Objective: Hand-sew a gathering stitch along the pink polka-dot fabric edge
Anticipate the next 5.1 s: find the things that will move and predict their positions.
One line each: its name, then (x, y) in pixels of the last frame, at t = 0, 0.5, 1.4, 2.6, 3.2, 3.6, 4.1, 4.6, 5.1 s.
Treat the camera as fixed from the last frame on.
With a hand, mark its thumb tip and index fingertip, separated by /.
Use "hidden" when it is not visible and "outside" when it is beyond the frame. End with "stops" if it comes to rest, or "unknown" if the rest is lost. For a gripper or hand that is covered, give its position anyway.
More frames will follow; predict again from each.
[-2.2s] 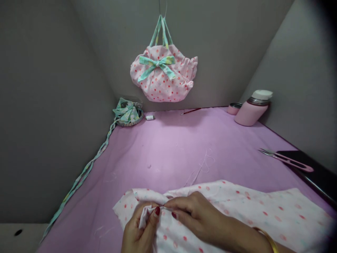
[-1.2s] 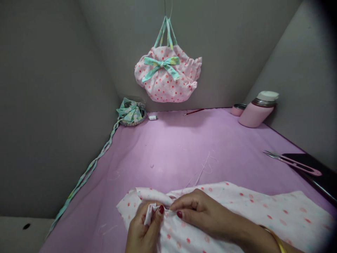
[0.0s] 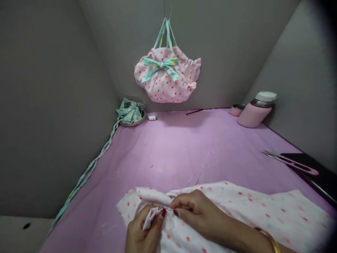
left hand: (164, 211)/(163, 221) (163, 206)/(164, 203) (163, 206)/(164, 208) (164, 208)/(165, 209) (162, 207)/(165, 207) (164, 208)/(167, 206) (162, 206)/(163, 209) (164, 206)/(163, 209) (164, 209)/(165, 212)
right hand: (177, 211)/(171, 219) (176, 211)/(168, 218) (175, 213)/(160, 213) (176, 212)/(162, 215) (175, 212)/(160, 212) (174, 212)/(161, 212) (174, 209)/(162, 212) (175, 210)/(162, 213) (176, 210)/(167, 217)

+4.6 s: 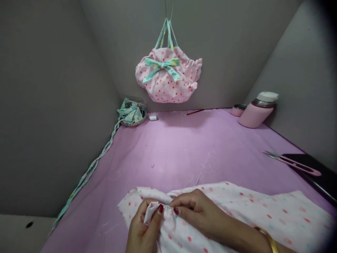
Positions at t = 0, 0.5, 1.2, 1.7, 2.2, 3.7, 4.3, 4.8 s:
pink polka-dot fabric: (219, 204) (219, 204) (219, 204) (221, 205) (222, 208) (232, 223) (222, 237) (216, 230)
sewing needle with white thread: (168, 206) (169, 206) (168, 207) (170, 206) (172, 207) (176, 209) (168, 202) (191, 140)
left hand: (165, 207)/(164, 209) (165, 209)/(166, 212) (163, 205)/(166, 202) (167, 207)/(166, 202) (170, 206)/(170, 206) unknown
right hand: (176, 211)/(164, 213) (178, 210)/(169, 217) (175, 211)/(163, 213) (174, 209)/(166, 215) (177, 207)/(176, 214) (174, 200)/(178, 206) (166, 199)/(169, 203) (191, 135)/(194, 139)

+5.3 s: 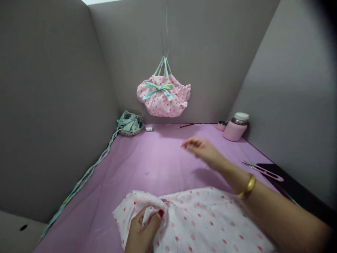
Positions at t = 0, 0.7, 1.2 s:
sewing needle with white thread: (182, 147) (169, 194) (183, 157)
right hand: (189, 147)/(188, 146) (168, 191)/(168, 194) (184, 157)/(183, 158)

